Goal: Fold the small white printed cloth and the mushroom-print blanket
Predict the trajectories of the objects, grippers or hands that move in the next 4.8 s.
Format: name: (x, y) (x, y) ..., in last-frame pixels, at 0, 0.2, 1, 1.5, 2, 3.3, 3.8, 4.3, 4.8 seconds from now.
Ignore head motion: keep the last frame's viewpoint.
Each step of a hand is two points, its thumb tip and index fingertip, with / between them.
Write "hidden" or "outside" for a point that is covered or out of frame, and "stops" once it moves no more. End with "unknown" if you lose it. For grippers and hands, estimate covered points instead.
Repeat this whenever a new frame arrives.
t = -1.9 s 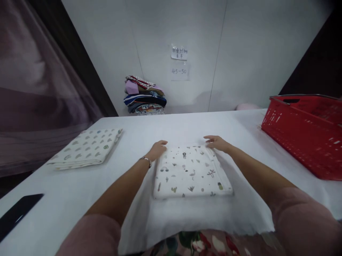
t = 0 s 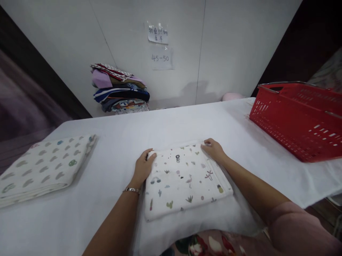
small white printed cloth: (185, 177) (185, 177) (187, 175) (184, 174) (184, 174) (186, 173) (169, 159) (164, 162) (163, 161)
left hand: (155, 154)/(153, 150) (155, 154)/(153, 150) (155, 154)/(153, 151) (154, 155)/(154, 151) (172, 166)/(166, 153) (159, 168)/(151, 162) (142, 160)/(137, 155) (197, 181)/(192, 165) (197, 182)/(192, 165)
right hand: (203, 146)/(204, 144) (203, 146)/(204, 145) (202, 145)/(201, 139) (179, 169)/(175, 154) (179, 169)/(175, 154) (211, 169)/(212, 154) (200, 162)/(201, 152) (201, 171)/(197, 167) (192, 142)/(193, 147)

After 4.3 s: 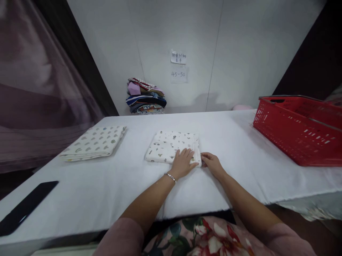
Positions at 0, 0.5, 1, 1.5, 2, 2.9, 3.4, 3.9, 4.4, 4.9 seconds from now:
small white printed cloth: (174, 147) (173, 147) (174, 147) (174, 147) (176, 150) (178, 150) (179, 149) (195, 145) stops
left hand: (198, 163)/(195, 152) (197, 164)/(195, 152) (197, 163)/(195, 152) (197, 164)/(194, 152) (198, 166)/(194, 153) (162, 148)/(159, 144) (153, 145)/(151, 145) (175, 152)/(174, 152) (171, 145)/(171, 147) (168, 139)/(167, 140)
right hand: (201, 157)/(199, 155) (197, 137)/(197, 141) (197, 138)/(197, 140) (195, 136)/(197, 138) (194, 136)/(195, 131) (182, 145)/(184, 140) (194, 149)/(197, 141) (210, 136)/(209, 131) (186, 152)/(185, 147) (185, 151)/(184, 145)

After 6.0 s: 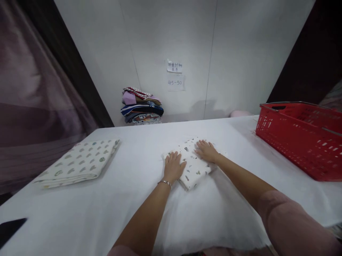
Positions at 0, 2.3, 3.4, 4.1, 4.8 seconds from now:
left hand: (185, 162)/(181, 155) (171, 162)/(167, 153) (172, 179)/(165, 171) stops
right hand: (196, 151)/(196, 144) (214, 161)/(217, 160) (208, 169)/(209, 157) unknown

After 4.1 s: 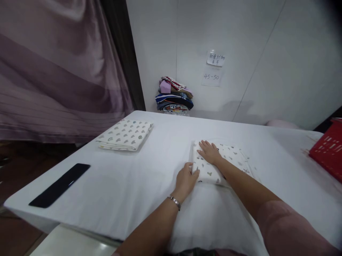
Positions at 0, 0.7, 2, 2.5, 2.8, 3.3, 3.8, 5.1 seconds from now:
small white printed cloth: (220, 162) (221, 163) (215, 167) (206, 171) stops
left hand: (198, 170)/(193, 165) (197, 171)/(193, 164) (184, 158)/(179, 152) (211, 182)/(211, 174) (225, 203)/(226, 191) (224, 201)/(226, 190) (224, 201)/(227, 191) (221, 195)/(224, 192)

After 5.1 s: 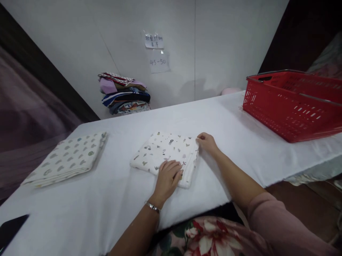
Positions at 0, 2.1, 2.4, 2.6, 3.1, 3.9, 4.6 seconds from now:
small white printed cloth: (167, 156) (172, 155) (173, 150) (172, 151) (168, 149) stops
right hand: (198, 139)/(198, 140) (198, 150)/(197, 151) (194, 154)/(194, 152) (194, 153)/(194, 153) (194, 153)/(197, 153) (195, 153)/(198, 155) (196, 153)/(196, 148)

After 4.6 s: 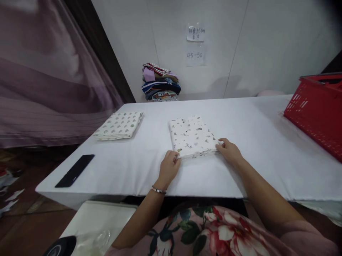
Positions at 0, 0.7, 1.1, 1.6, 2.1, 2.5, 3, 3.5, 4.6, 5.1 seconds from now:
left hand: (178, 160)/(180, 156) (181, 158)/(179, 153) (177, 158)/(178, 155) (190, 157)/(192, 152) (193, 152)/(194, 150) (193, 153)/(194, 150) (193, 155)/(194, 154) (192, 158)/(195, 154) (190, 163)/(195, 156) (193, 163)/(196, 155)
right hand: (217, 145)/(218, 141) (218, 145)/(216, 140) (217, 146)/(217, 138) (215, 146)/(212, 141) (208, 152)/(205, 148) (208, 151)/(205, 150) (209, 152)/(205, 151) (211, 153)/(206, 151) (171, 129)/(171, 123) (184, 118)/(186, 115)

